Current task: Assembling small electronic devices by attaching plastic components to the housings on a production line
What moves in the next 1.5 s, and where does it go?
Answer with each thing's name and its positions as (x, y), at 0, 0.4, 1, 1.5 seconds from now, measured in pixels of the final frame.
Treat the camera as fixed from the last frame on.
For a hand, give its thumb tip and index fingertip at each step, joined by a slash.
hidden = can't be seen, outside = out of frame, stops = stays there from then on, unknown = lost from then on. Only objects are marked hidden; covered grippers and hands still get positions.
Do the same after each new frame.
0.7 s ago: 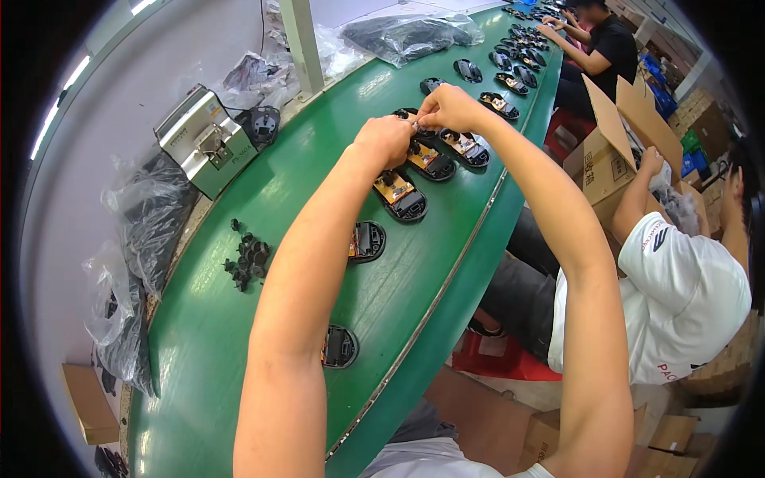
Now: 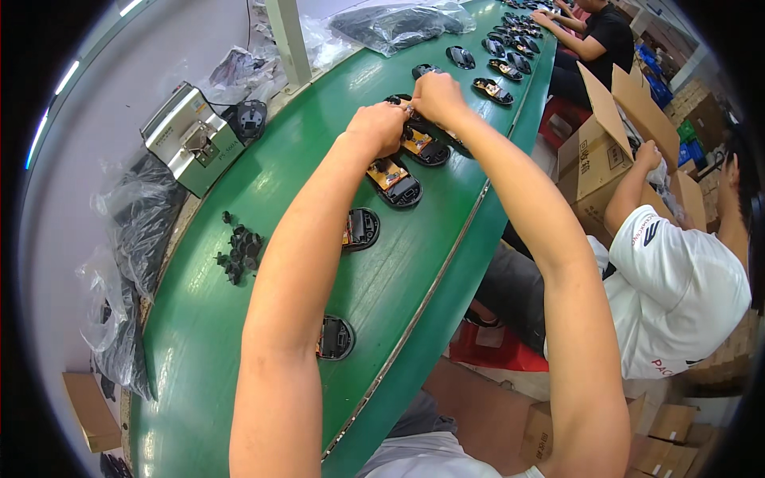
small plastic scroll wheel component: (409, 109) (409, 108) (463, 125) (463, 126)
left hand: (382, 137)/(403, 117) (383, 136)/(403, 116) (433, 137)/(455, 118) (436, 135)/(459, 114)
right hand: (413, 103)/(421, 97) (421, 104)/(410, 97) (486, 136)/(470, 123) (476, 133)/(474, 128)

